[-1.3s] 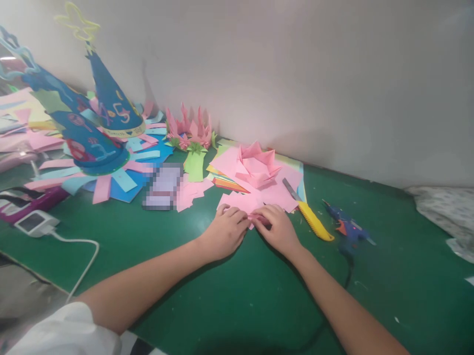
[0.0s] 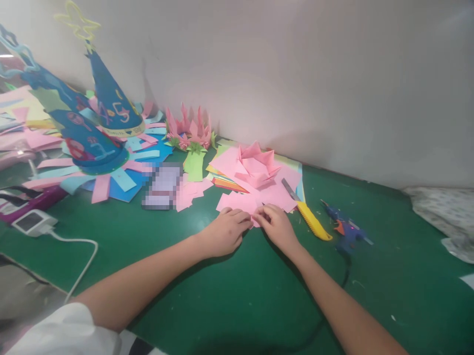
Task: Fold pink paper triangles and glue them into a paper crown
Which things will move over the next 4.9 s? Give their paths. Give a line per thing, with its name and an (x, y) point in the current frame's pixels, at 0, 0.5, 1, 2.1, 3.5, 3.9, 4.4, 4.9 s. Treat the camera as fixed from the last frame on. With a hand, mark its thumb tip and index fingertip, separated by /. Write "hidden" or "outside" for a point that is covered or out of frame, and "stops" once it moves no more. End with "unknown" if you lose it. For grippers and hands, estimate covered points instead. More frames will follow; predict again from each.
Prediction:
left hand: (242, 232)/(254, 228) (240, 232)/(257, 228) (240, 232)/(256, 229) (244, 230)/(254, 227) (243, 229)/(250, 224) (241, 228)/(250, 222) stops

